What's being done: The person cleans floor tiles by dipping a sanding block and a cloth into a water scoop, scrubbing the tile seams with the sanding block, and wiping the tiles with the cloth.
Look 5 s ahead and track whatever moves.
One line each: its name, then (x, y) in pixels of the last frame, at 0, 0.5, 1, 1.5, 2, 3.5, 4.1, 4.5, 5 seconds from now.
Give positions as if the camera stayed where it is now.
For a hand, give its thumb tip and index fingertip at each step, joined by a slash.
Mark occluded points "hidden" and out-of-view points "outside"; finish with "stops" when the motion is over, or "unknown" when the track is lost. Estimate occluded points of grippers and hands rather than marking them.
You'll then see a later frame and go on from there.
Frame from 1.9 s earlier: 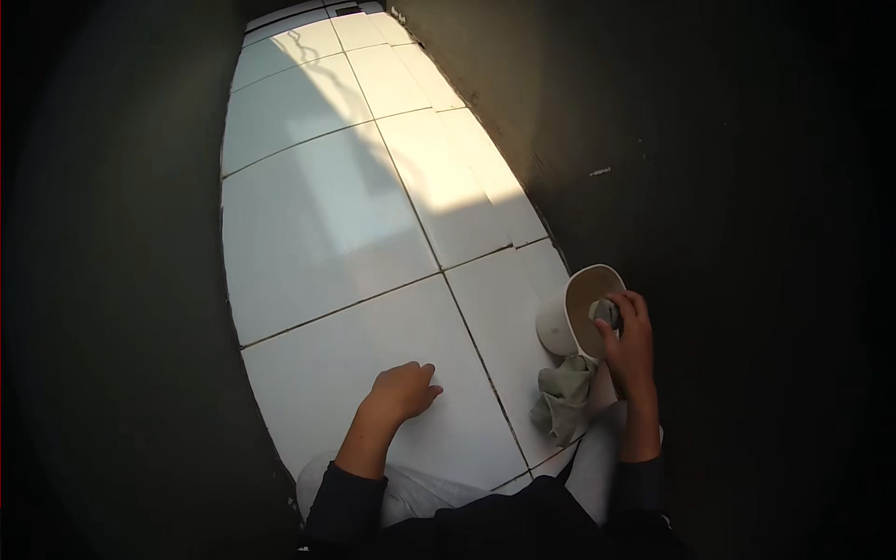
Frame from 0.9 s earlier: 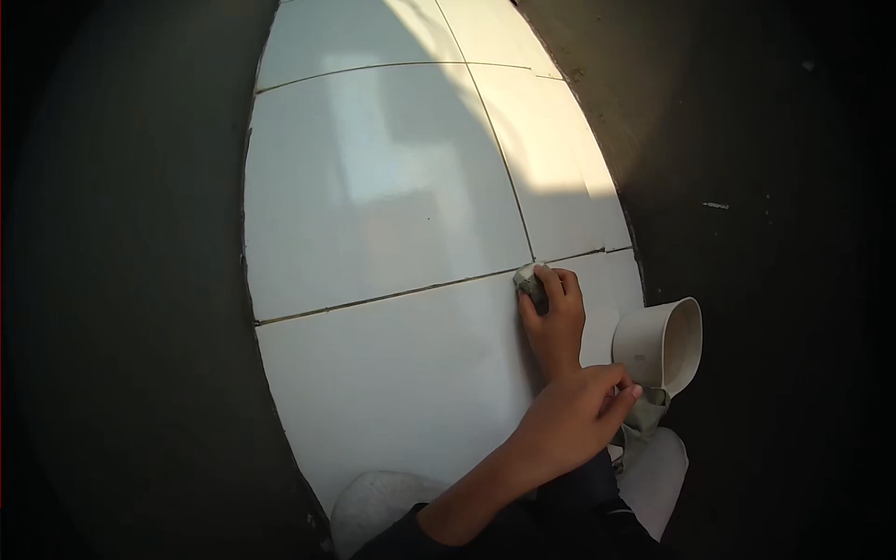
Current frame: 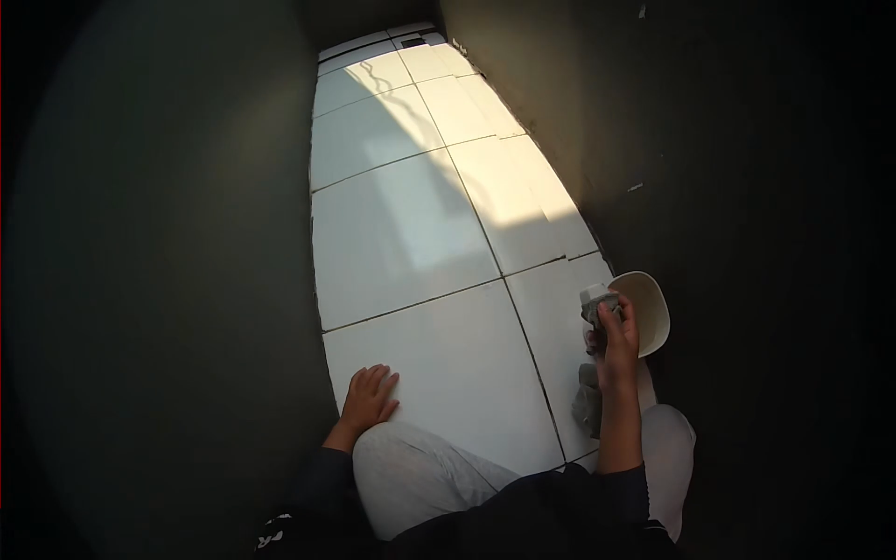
small gray sanding block: (599, 307) (548, 273) (543, 332) (522, 285) (483, 289) (485, 282) (473, 283) (490, 277) (453, 290)
left hand: (396, 396)/(394, 373) (398, 407)/(395, 376) (374, 355)/(373, 336) (563, 355)/(553, 374) (604, 378)/(599, 383) (600, 361)/(602, 363) stops
right hand: (598, 307)/(601, 295) (548, 274)/(554, 262) (543, 318)/(547, 312) (510, 285)/(522, 275) (480, 300)/(483, 279) (486, 291)/(484, 269) (477, 290)/(475, 269) (483, 289)/(484, 268) (454, 298)/(451, 277)

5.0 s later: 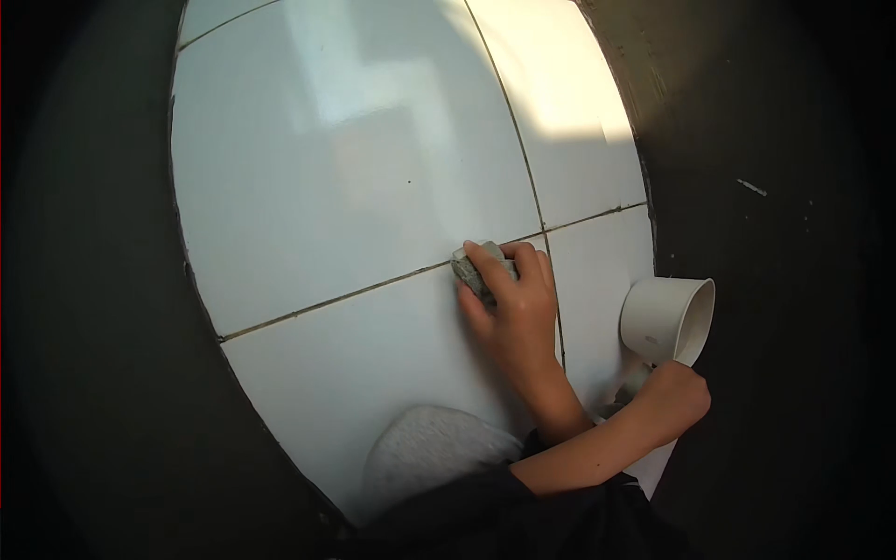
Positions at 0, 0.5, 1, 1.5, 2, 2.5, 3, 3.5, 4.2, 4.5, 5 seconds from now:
small gray sanding block: (482, 269) (527, 251) (509, 256) (455, 279) (507, 254) (512, 256) (471, 268) (414, 285) (505, 256) (488, 262) (545, 246)
left hand: (677, 409)/(677, 410) (676, 410)/(679, 413) (677, 410)/(679, 412) (679, 409)/(680, 411) (678, 409)/(680, 411) (690, 413)/(690, 414) (695, 412)/(693, 415) (695, 412)/(693, 413) (694, 410)/(692, 412) (697, 408)/(694, 410) (707, 407)/(694, 408)
right hand: (481, 282)/(483, 244) (506, 270)/(514, 234) (491, 273)/(498, 236) (455, 290)/(455, 253) (500, 269)/(505, 234) (486, 272)/(494, 237) (448, 285)/(454, 248) (415, 296)/(417, 260) (477, 272)/(485, 238) (477, 275)/(483, 241) (522, 257)/(530, 227)

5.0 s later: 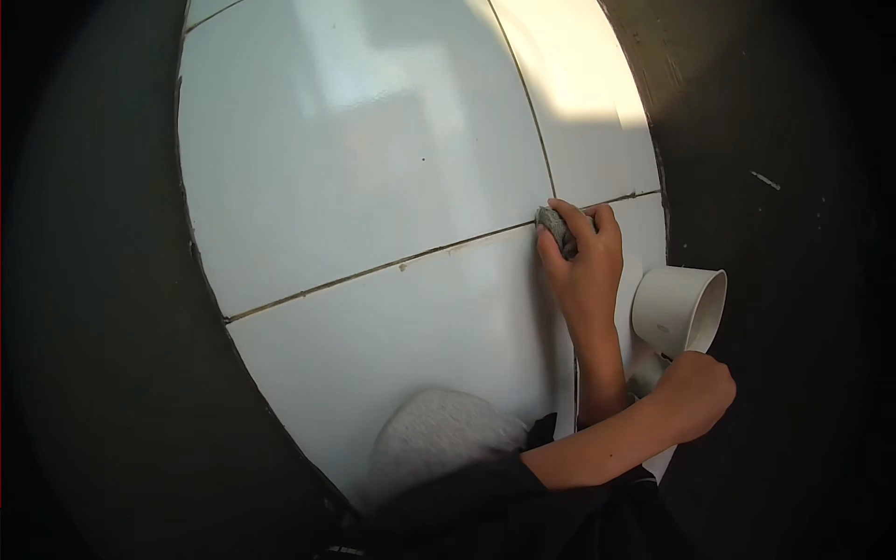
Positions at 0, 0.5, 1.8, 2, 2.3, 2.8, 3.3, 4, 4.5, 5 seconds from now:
small gray sanding block: (560, 228) (557, 229) (408, 269) (390, 274) (428, 263) (438, 259) (413, 264) (426, 266) (450, 259) (467, 250)
left hand: (717, 400)/(704, 400) (709, 400)/(704, 401) (748, 366)/(726, 369) stops
right hand: (536, 239)/(545, 208) (533, 238)/(544, 208) (396, 291)/(399, 250) (373, 298)/(377, 257) (404, 288)/(411, 248) (417, 278)/(423, 240) (394, 286)/(398, 249) (418, 280)/(424, 243) (443, 272)/(446, 238) (468, 265)/(471, 230)

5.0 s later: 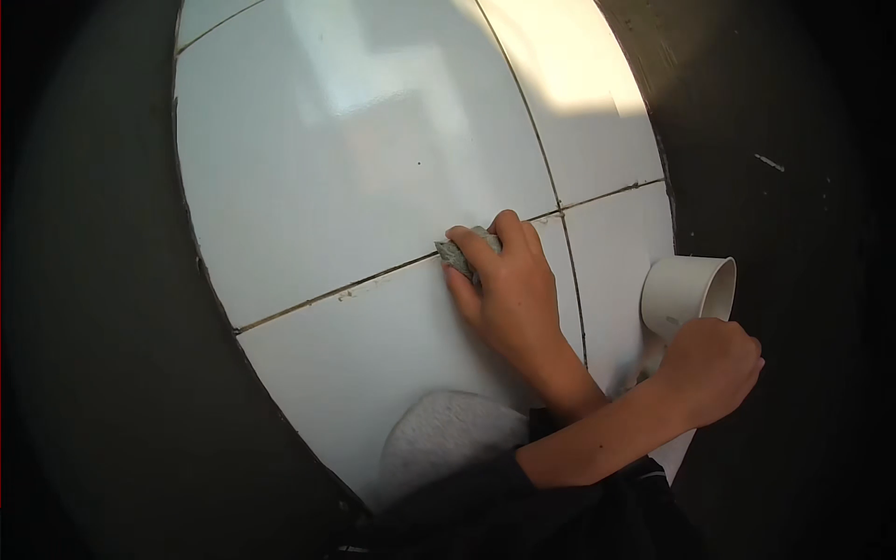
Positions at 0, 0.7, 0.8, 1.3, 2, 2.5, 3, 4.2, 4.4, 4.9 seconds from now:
small gray sanding block: (466, 252) (544, 229) (494, 242) (422, 267) (381, 289) (312, 312) (358, 294) (305, 313) (347, 297) (311, 307)
left hand: (754, 362)/(730, 374) (757, 353)/(734, 364) (758, 354)/(736, 365) (769, 329)/(742, 348) (763, 327)/(739, 341) (768, 334)/(743, 338) (772, 322)/(749, 325) unknown
right hand: (468, 267)/(469, 232) (525, 239)/(536, 211) (478, 255)/(489, 224) (432, 281)/(407, 226) (382, 305)/(363, 261) (321, 323)/(289, 300) (368, 309)/(335, 286) (327, 320)/(295, 303) (360, 308)/(327, 288) (332, 311)/(300, 299)

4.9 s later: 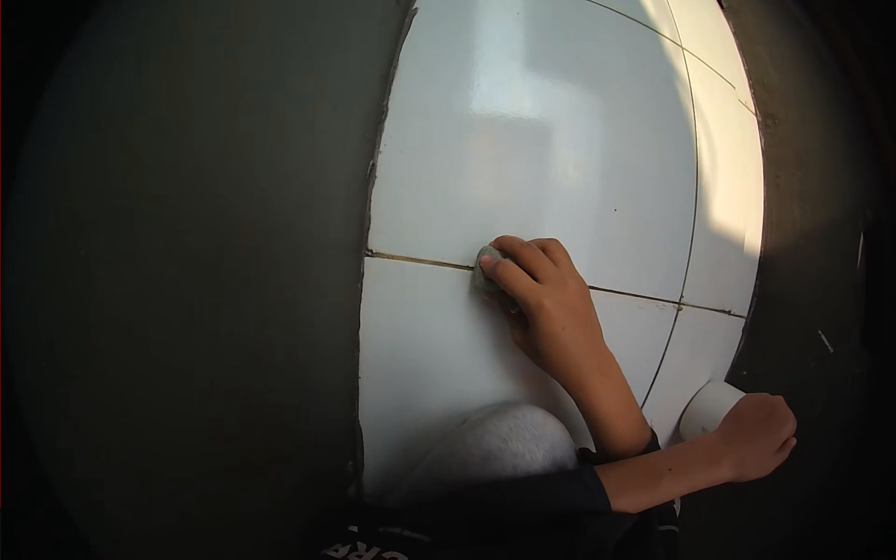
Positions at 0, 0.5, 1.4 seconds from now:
small gray sanding block: (496, 276) (507, 279) (456, 271)
right hand: (508, 289)/(495, 263) (513, 293)/(503, 270) (471, 285)/(458, 263)

